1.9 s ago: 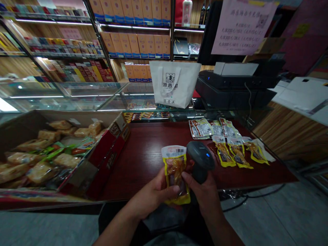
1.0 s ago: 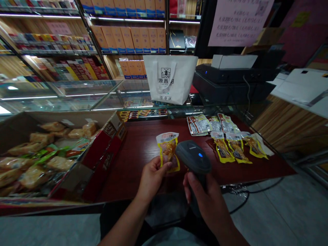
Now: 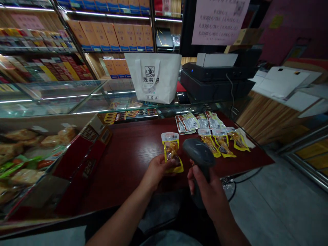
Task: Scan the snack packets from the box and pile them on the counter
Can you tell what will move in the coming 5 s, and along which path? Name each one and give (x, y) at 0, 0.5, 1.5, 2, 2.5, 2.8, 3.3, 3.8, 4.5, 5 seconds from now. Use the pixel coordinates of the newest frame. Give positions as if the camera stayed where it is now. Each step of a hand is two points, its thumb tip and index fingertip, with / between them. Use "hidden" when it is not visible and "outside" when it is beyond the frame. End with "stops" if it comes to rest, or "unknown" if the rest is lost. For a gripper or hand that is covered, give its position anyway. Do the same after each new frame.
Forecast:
gray handheld barcode scanner: (199, 158) (235, 159) (153, 140) (152, 142) (153, 143) (152, 145) (154, 146) (160, 148) (164, 153) (180, 151)
yellow-edged meat snack packet: (172, 152) (195, 145) (197, 149) stops
yellow-edged meat snack packet: hidden hidden hidden hidden hidden hidden hidden (9, 149) (134, 172) (153, 174)
left hand: (179, 160)/(177, 159) (202, 152)/(202, 152) (54, 159)/(51, 167) (29, 155)/(32, 155) (60, 150)/(59, 148) (57, 156)/(57, 153) (54, 175)/(62, 163) outside/(12, 144) (119, 166)/(117, 176) (142, 172)/(126, 152)
right hand: (193, 165)/(190, 168) (229, 161)/(223, 162) (146, 144)/(150, 147) (145, 143)/(150, 147) (146, 146)/(151, 149) (145, 147)/(150, 150) (147, 150)/(152, 152) (152, 152)/(156, 154) (149, 169)/(157, 158) (163, 162)/(170, 157)

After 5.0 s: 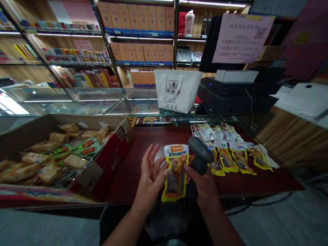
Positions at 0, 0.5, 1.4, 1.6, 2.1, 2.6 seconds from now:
gray handheld barcode scanner: (200, 156) (199, 156) (193, 164) (195, 163) (209, 161) (263, 166)
yellow-edged meat snack packet: (175, 173) (177, 167) (170, 157) (172, 156) (184, 156) (210, 151)
left hand: (167, 169)/(155, 149) (191, 195)/(176, 163) (173, 167)/(173, 162) (175, 165)/(175, 160) (188, 162)/(185, 159) (212, 151)/(212, 152)
right hand: (184, 164)/(189, 161) (183, 167)/(187, 163) (190, 170)/(185, 168) (191, 169)/(185, 167) (208, 167)/(200, 166) (260, 168)/(248, 169)

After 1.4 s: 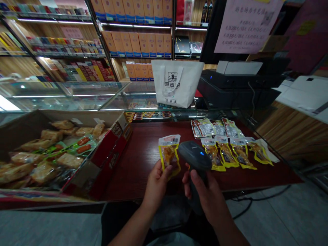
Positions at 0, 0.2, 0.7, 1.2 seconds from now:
gray handheld barcode scanner: (195, 162) (196, 161) (212, 159) (268, 162)
yellow-edged meat snack packet: (170, 154) (172, 153) (184, 153) (211, 147)
left hand: (174, 165)/(173, 159) (176, 163)/(175, 158) (188, 160)/(185, 155) (213, 147)/(213, 148)
right hand: (192, 169)/(186, 166) (193, 168)/(186, 165) (211, 165)/(202, 163) (265, 165)/(251, 166)

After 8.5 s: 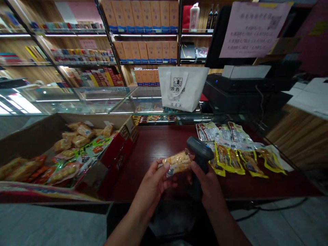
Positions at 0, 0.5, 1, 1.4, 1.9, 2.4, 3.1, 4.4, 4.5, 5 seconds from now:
gray handheld barcode scanner: (199, 154) (199, 162) (200, 163) (199, 169) (203, 168) (207, 166) (201, 178) (208, 169) (210, 168) (220, 161)
clear-wrapped golden pastry: (178, 163) (177, 167) (177, 182) (180, 193) (184, 188) (181, 178) (156, 155) (184, 142) (187, 141) (196, 134)
left hand: (173, 164)/(169, 162) (178, 175)/(171, 161) (178, 184)/(178, 164) (179, 179)/(175, 177) (176, 169)/(176, 170) (175, 179)/(172, 173) (152, 157)/(150, 150) (177, 140)/(175, 138) (180, 139)/(177, 137) (188, 134)/(185, 132)
right hand: (190, 161)/(191, 160) (187, 170)/(190, 172) (187, 177)/(191, 168) (184, 187)/(190, 177) (187, 183)/(193, 173) (189, 177)/(195, 172) (197, 189)/(193, 197) (205, 179)/(203, 186) (207, 178)/(205, 185) (218, 167)/(214, 178)

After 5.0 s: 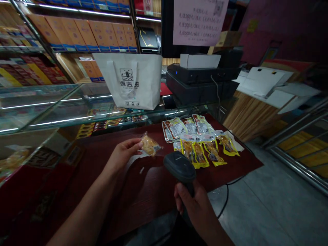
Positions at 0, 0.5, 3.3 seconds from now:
gray handheld barcode scanner: (180, 172) (193, 169) (147, 188)
clear-wrapped golden pastry: (150, 146) (155, 132) (155, 138)
left hand: (145, 144)/(144, 141) (155, 125)/(152, 127) unknown
right hand: (177, 182)/(177, 193) (193, 176)/(186, 191) (139, 197)/(143, 197)

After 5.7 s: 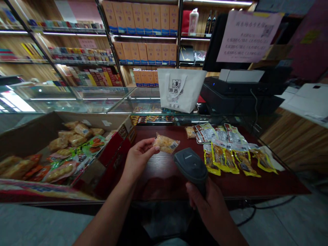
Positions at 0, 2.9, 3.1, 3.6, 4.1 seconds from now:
gray handheld barcode scanner: (191, 169) (186, 168) (191, 167) (204, 162) (208, 164)
clear-wrapped golden pastry: (167, 143) (190, 130) stops
clear-wrapped golden pastry: hidden (100, 109) (121, 122) (179, 165) (178, 166)
left hand: (160, 147)/(157, 140) (104, 116)/(102, 112) (125, 133)/(126, 124) (185, 176)/(175, 156) (167, 163)/(162, 163)
right hand: (187, 181)/(192, 193) (183, 174)/(182, 184) (187, 173)/(185, 181) (190, 173)/(196, 166) (193, 172)/(197, 167)

